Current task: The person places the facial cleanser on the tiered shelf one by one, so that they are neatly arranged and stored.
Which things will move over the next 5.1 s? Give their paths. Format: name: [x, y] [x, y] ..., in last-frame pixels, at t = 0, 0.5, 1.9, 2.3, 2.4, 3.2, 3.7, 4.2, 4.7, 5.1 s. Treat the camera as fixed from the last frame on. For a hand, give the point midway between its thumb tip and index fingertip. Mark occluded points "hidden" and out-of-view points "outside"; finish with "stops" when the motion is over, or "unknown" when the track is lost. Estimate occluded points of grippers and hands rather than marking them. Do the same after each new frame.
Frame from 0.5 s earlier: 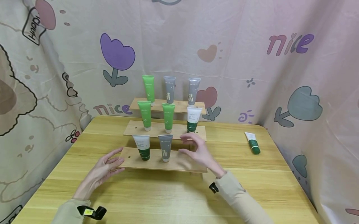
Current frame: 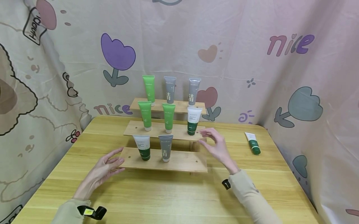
white and dark green facial cleanser tube: [253, 143] [253, 143] [252, 142] [252, 141] [252, 141] [251, 142] [248, 143] [246, 149] stops
right hand: [197, 138] [220, 133] [248, 141] [246, 144] [246, 145] [247, 146] [247, 145] [247, 147] stops

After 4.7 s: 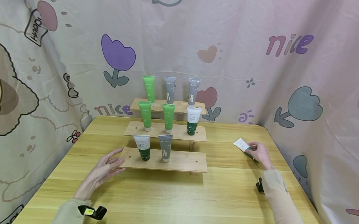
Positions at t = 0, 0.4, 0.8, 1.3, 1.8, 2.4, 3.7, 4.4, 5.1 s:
white and dark green facial cleanser tube: [246, 149] [246, 149] [245, 149] [245, 149] [243, 145] [238, 141] [217, 140] [201, 145] [192, 148]
right hand: [246, 149] [246, 149] [246, 149] [244, 148] [242, 143] [237, 138] [215, 139] [198, 144] [189, 148]

